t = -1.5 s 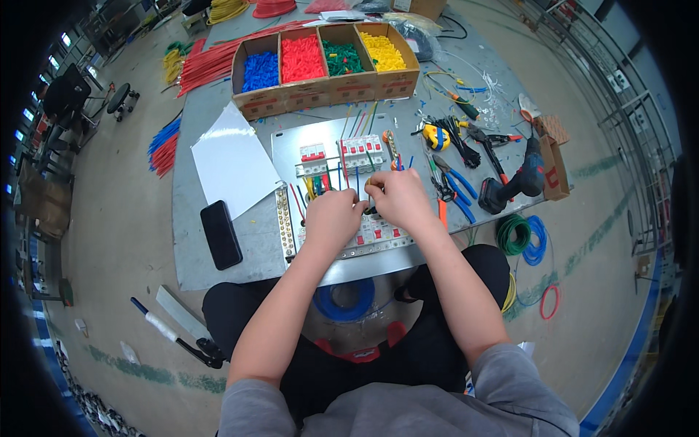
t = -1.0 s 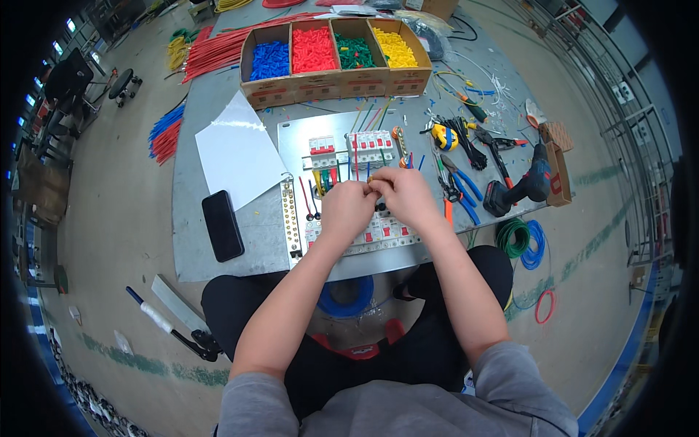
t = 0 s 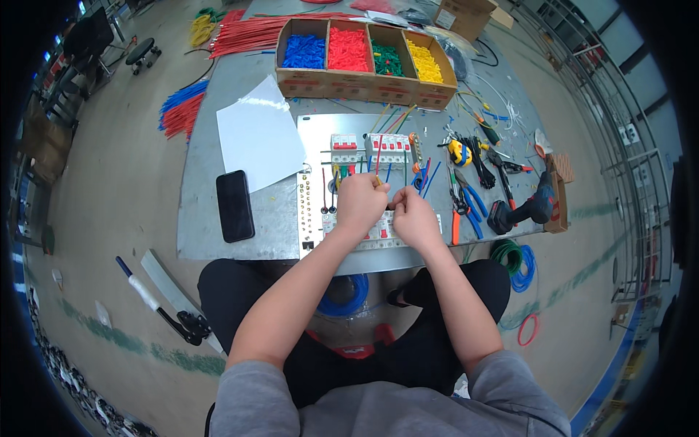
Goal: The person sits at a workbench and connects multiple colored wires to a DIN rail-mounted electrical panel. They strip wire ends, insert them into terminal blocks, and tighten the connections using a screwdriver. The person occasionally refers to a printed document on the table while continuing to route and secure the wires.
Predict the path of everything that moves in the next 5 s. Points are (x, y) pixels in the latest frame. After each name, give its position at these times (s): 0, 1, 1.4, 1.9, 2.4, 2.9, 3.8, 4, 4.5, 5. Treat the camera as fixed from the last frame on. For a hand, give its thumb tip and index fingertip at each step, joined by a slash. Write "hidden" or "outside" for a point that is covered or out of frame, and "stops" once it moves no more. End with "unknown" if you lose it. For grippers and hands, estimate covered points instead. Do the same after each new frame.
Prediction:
short yellow wire: (379, 184) (390, 197) (392, 192) (385, 192) (386, 193) (403, 178) (385, 181) stops
short blue wire: hidden hidden hidden hidden hidden hidden (396, 181) (396, 180) (413, 186) (404, 186)
left hand: (386, 186)/(378, 191) (372, 250)/(363, 216) (374, 249)/(367, 214) (377, 245)/(369, 220) (375, 249)/(369, 217) (376, 248)/(371, 217) (376, 249)/(367, 220) (376, 249)/(365, 219) (384, 231)/(364, 218) (383, 205)/(382, 205)
right hand: (400, 205)/(398, 202) (388, 200)/(391, 200) (390, 193)/(396, 196) (385, 195)/(390, 195) (384, 198)/(395, 204) (394, 189)/(402, 179) (397, 184)/(402, 182) (398, 185)/(402, 182) (414, 185)/(419, 187) (402, 187)/(410, 193)

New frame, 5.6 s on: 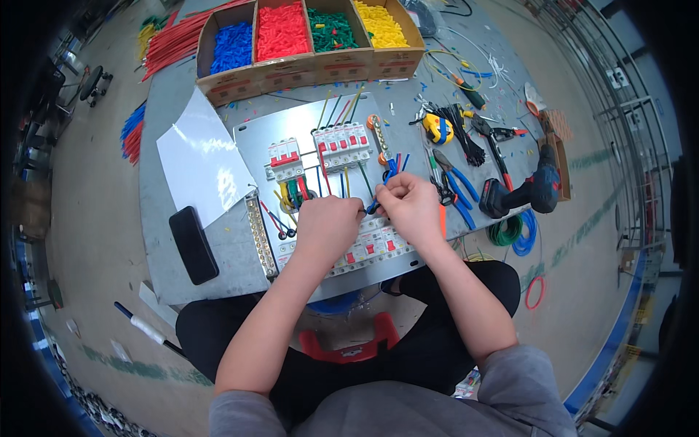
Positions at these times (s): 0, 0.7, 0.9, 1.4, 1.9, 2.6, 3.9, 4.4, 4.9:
short blue wire: (374, 205) (367, 208) (363, 199) (371, 189) (370, 187) (354, 185) stops
green wire: (365, 180) (365, 180) (365, 180) (365, 180) hidden hidden (332, 201) (348, 185) (370, 183)
left hand: (360, 216)/(354, 217) (355, 212)/(354, 213) (357, 210)/(353, 210) (366, 233)/(346, 226) (364, 261)/(354, 224) (364, 257)/(355, 220) (378, 248)/(361, 225) (350, 235)/(334, 231) (349, 244)/(332, 233)
right hand: (377, 188)/(382, 196) (365, 215)/(370, 209) (366, 208)/(369, 198) (369, 192)/(371, 184) (371, 195)/(373, 196) (362, 175)/(369, 173) (358, 202)/(367, 199) (370, 200)/(380, 202) (375, 185)/(380, 182)

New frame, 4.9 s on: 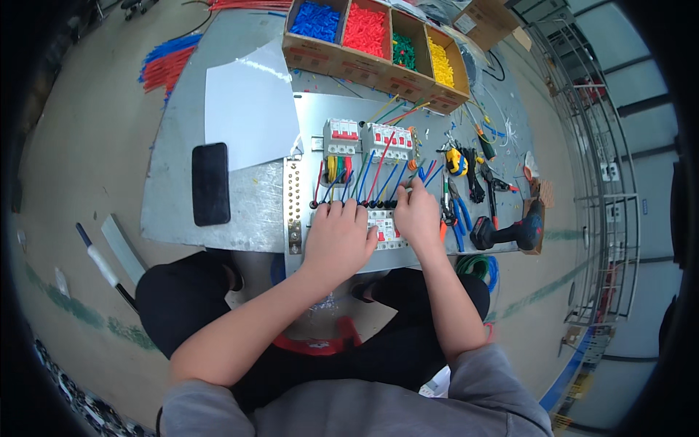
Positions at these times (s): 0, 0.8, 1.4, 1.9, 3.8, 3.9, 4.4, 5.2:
short blue wire: hidden (399, 186) (424, 182) stops
short red wire: hidden hidden hidden (411, 178) (415, 180) (415, 180) (423, 194) (427, 196)
left hand: (372, 230)/(357, 216) (374, 231)/(358, 217) (371, 230)/(356, 216) (383, 231)/(375, 212) (391, 251)/(392, 211) (383, 253)/(393, 210) (367, 260)/(386, 223) (369, 259)/(387, 223)
right hand: (401, 189)/(404, 188) (404, 176)/(407, 181) (429, 172)/(426, 176) (404, 197)/(408, 197) (427, 180)/(429, 171) (418, 186)/(417, 177) (423, 182)/(416, 174) (420, 187)/(415, 181)

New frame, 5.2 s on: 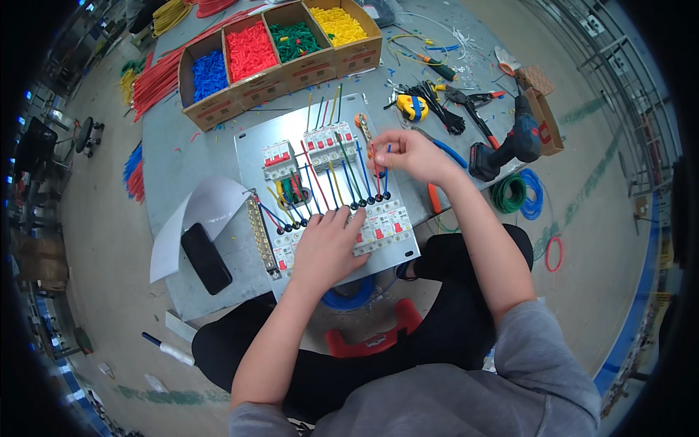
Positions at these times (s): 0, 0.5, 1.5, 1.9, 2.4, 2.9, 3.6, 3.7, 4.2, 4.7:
left hand: (363, 254)/(360, 213) (362, 253)/(358, 211) (362, 255)/(360, 214) (361, 256)/(359, 214) (360, 257)/(360, 216) (345, 231)/(333, 226) (346, 215)/(339, 211) (349, 211)/(339, 207) (348, 200)/(334, 195) (349, 200)/(339, 201)
right hand: (375, 160)/(368, 157) (376, 189)/(377, 187) (370, 173)/(379, 184) (383, 184)/(388, 181) (380, 177)/(390, 181) (382, 174)/(394, 168) (337, 142)/(344, 142) (345, 138)/(352, 141) (345, 141)/(346, 138) (353, 144)/(354, 141)

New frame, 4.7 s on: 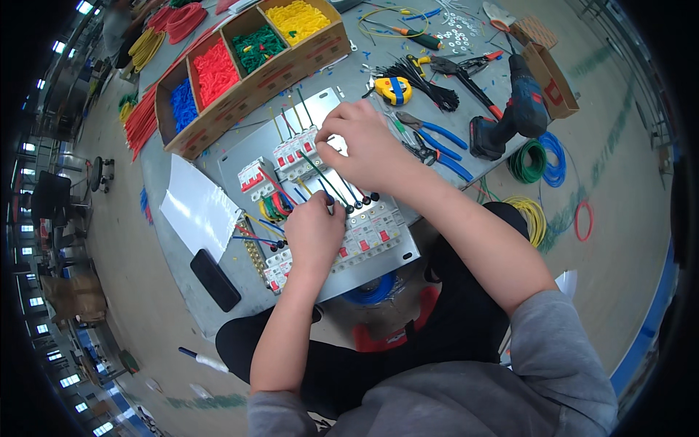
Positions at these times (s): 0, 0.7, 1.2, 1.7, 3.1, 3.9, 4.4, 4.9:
short blue wire: (259, 236) (259, 236) (259, 236) hidden (271, 211) (270, 217) (271, 219) (261, 235)
left hand: (338, 205)/(328, 208) (319, 185)/(321, 191) (329, 222)/(325, 230) (277, 224)/(278, 219) (274, 215)/(289, 228) (270, 216)/(270, 209) (268, 209)/(274, 210) (319, 334)/(292, 334)
right hand: (322, 151)/(324, 146) (318, 158)/(319, 144) (329, 144)/(339, 141) (318, 150)/(318, 128) (366, 257)/(334, 222) stops

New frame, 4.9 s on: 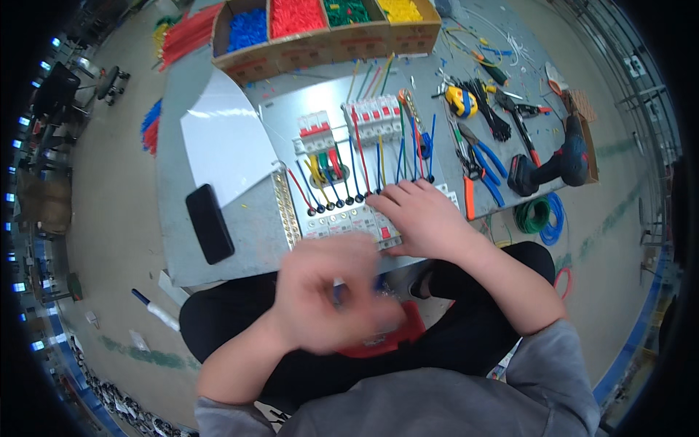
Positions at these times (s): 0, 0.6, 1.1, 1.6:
left hand: (384, 310)/(343, 306) (396, 398)/(355, 362) (361, 200)/(359, 246) (404, 234)/(402, 259)
right hand: (391, 247)/(372, 200) (390, 246)/(372, 200) (389, 249)/(373, 199) (401, 218)/(378, 251)

